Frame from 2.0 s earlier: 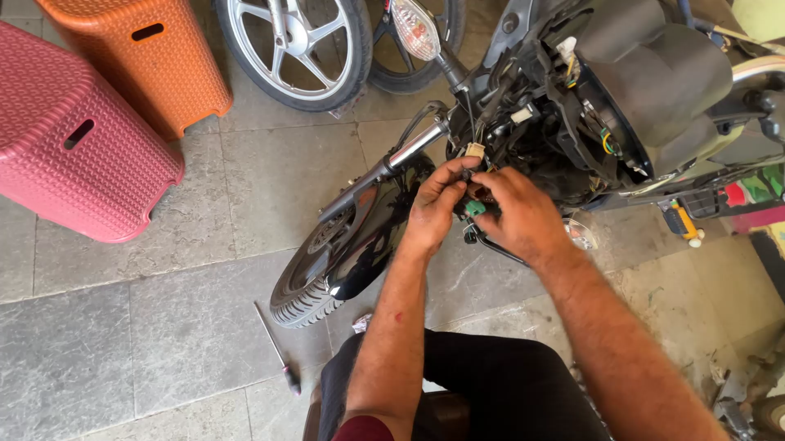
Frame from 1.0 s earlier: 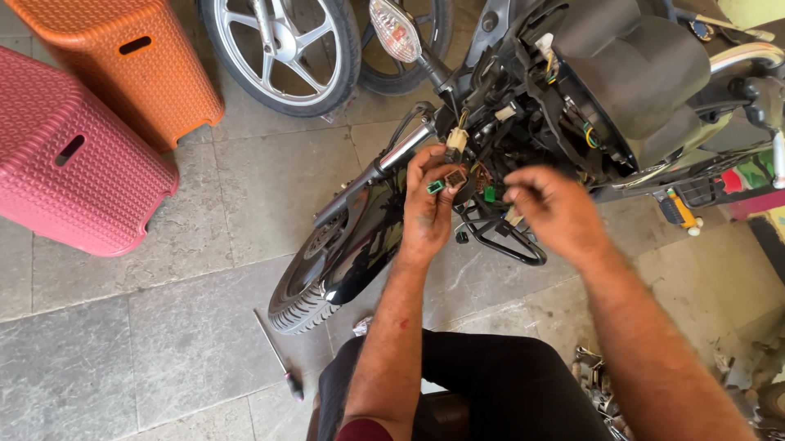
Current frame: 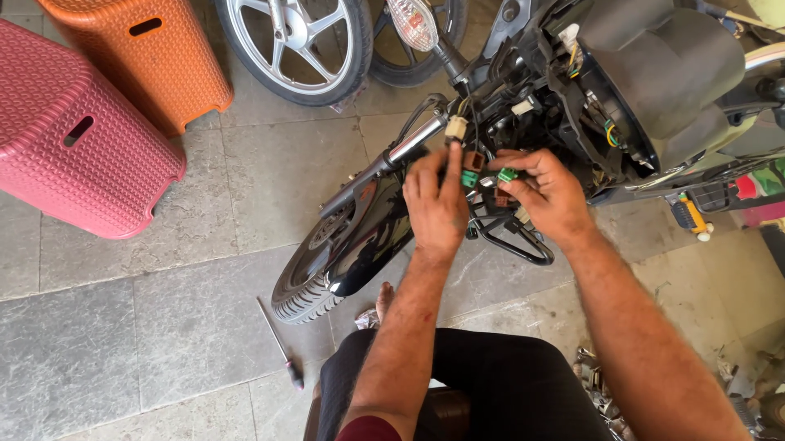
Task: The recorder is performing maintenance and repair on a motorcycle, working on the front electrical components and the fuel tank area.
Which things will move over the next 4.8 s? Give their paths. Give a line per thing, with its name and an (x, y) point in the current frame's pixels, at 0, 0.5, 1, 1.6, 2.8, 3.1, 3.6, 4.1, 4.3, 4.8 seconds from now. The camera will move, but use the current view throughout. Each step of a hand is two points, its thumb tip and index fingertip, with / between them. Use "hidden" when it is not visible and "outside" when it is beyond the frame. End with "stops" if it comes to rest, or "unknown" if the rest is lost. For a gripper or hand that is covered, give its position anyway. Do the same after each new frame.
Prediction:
green connector plug: (507, 175) (495, 169) (491, 177) hidden (485, 175) (476, 177) stops
green connector socket: (470, 179) (483, 170) (481, 177) hidden (478, 176) (467, 178) (465, 177) hidden hidden hidden
brown connector plug: (502, 196) (502, 196) (502, 196) hidden hidden (485, 156) (489, 160) (486, 164) stops
left hand: (450, 179)/(454, 144) (471, 176)/(476, 156) (470, 184)/(477, 166) (465, 183)/(482, 171) (469, 177)/(468, 147) (463, 170)/(462, 145) (463, 171)/(450, 153) (468, 177)/(468, 160) stops
right hand: (506, 182)/(509, 167) (503, 180)/(500, 159) (500, 187)/(494, 171) (487, 185)/(494, 168) (509, 160)/(513, 141) (488, 167)/(485, 144) (497, 163)/(500, 147) (495, 155)/(493, 154) (491, 155)/(491, 155) (485, 153)/(486, 152)

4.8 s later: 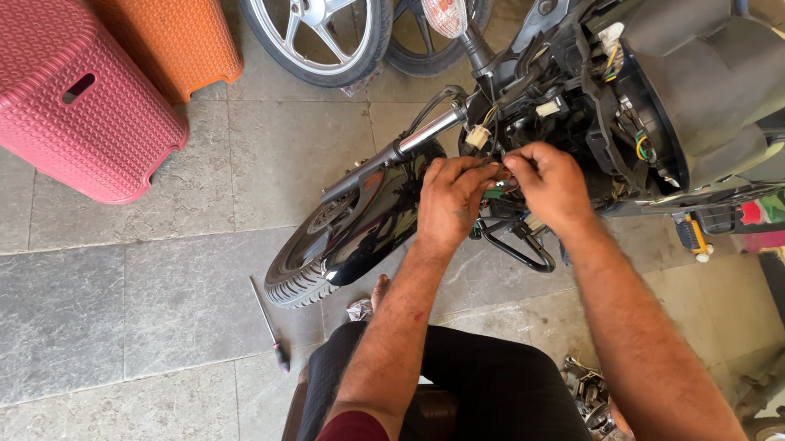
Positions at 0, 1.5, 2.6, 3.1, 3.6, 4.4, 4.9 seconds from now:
wiring bundle with black rubber sleeve: (471, 159) (474, 185) (498, 186) (497, 189) (490, 173) (468, 186) (471, 172)
green connector plug: (495, 191) (504, 184) (529, 180) (526, 193) hidden hidden hidden
green connector socket: hidden (495, 184) (520, 181) (512, 195) hidden hidden hidden
brown connector plug: (504, 173) (504, 168) (525, 168) (518, 180) hidden hidden hidden
left hand: (490, 182)/(495, 165) (500, 199)/(477, 161) (525, 202)/(495, 172) (521, 208)/(477, 157) (527, 176)/(493, 151) (496, 162)/(490, 157) (495, 193)/(481, 157)
right hand: (509, 162)/(509, 161) (512, 193)/(508, 156) (524, 223)/(544, 191) (470, 230)/(482, 216) (459, 235)/(472, 226) (449, 213)/(451, 241) (453, 216)/(450, 236)

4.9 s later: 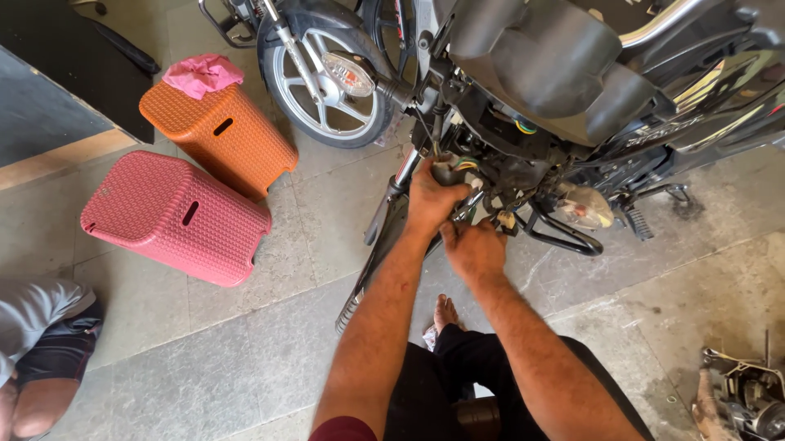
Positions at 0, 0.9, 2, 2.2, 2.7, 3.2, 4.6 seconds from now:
wiring bundle with black rubber sleeve: (446, 176) (430, 153) (424, 125) (424, 120) (425, 113) stops
left hand: (468, 188)/(448, 160) (436, 179)/(419, 155) (419, 117)/(403, 99) (408, 119)/(396, 93) (417, 113)/(394, 81) (417, 120)/(397, 89) (430, 123)/(400, 97)
right hand: (444, 220)/(457, 237) (449, 225)/(454, 196) (426, 144)/(445, 136) (425, 141)/(436, 144) (432, 132)/(432, 143) (425, 130)/(424, 136) (443, 107)/(446, 116)

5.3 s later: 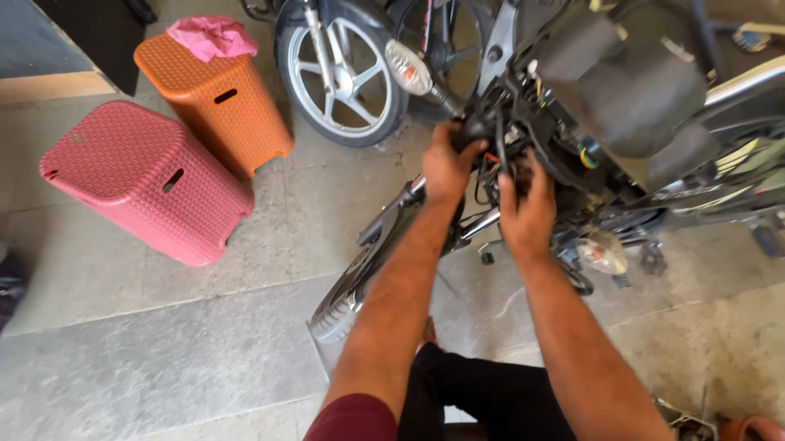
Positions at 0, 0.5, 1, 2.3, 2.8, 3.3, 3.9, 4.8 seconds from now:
black instrument cluster: (623, 96) (623, 96) (623, 96) (623, 96) (623, 96) (623, 96) (607, 136) (596, 143)
left hand: (483, 142)/(457, 128) (523, 184)/(501, 157) (519, 189)/(503, 156) unknown
right hand: (505, 173)/(527, 150) (474, 306)/(486, 286) (465, 322)/(470, 304) (615, 353)/(611, 351) (659, 330)/(650, 328) (675, 299)/(661, 293) (617, 258)/(626, 246) (622, 219)/(618, 166)

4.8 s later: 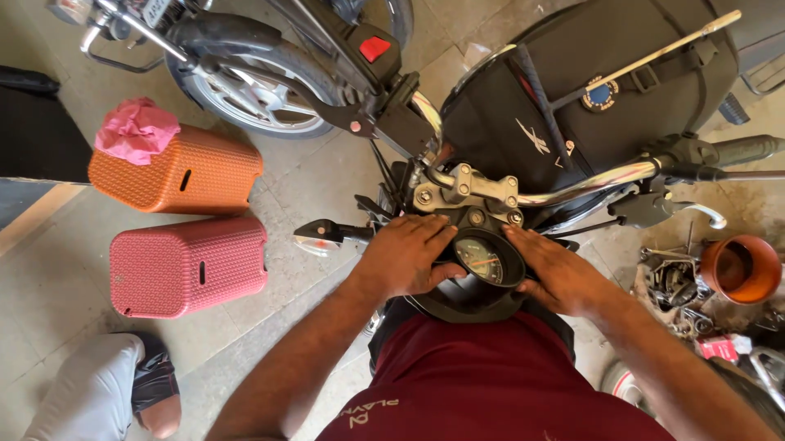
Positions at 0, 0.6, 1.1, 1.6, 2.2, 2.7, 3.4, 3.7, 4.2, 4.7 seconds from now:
black instrument cluster: (476, 261) (478, 268) (480, 262) (475, 276) (489, 301) stops
left hand: (461, 276)/(451, 227) (463, 299)/(449, 230) (463, 289)/(453, 221) (479, 258)/(483, 204) (496, 150)/(500, 128) (506, 155)/(516, 133) (511, 148)/(510, 141) (513, 139)/(512, 132) (508, 144)/(500, 129) (502, 154)/(493, 138)
right hand: (520, 288)/(513, 229) (513, 304)/(508, 230) (510, 292)/(511, 225) (596, 222)/(597, 197) (555, 90)/(545, 74) (551, 92)/(547, 83) (574, 76)/(570, 77) (575, 82)/(570, 81) (575, 88)/(569, 87) (577, 90)/(571, 87)

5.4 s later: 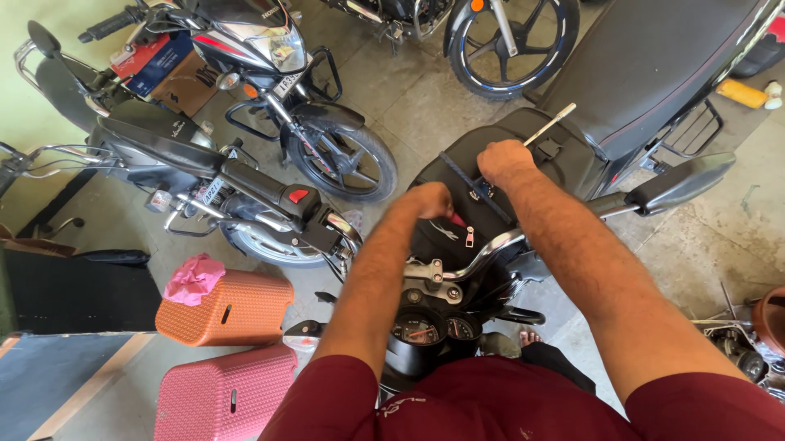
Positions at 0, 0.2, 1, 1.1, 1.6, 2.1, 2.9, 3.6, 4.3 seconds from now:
small metal bolts: hidden (441, 202) (448, 191) (448, 193) (491, 209) hidden hidden hidden hidden
left hand: (449, 218)/(448, 213) (445, 207)/(449, 206) (449, 200)/(448, 185) (446, 202)/(445, 180) (444, 218)/(449, 212) (446, 229)/(437, 214) (443, 238)/(432, 229) stops
right hand: (490, 166)/(490, 167) (489, 167)/(490, 166) (455, 163)/(432, 175) (458, 169)/(438, 179) (494, 202)/(472, 190) (530, 247)/(513, 232) (625, 357)/(607, 339) (601, 343)/(584, 329) (610, 351)/(594, 337)

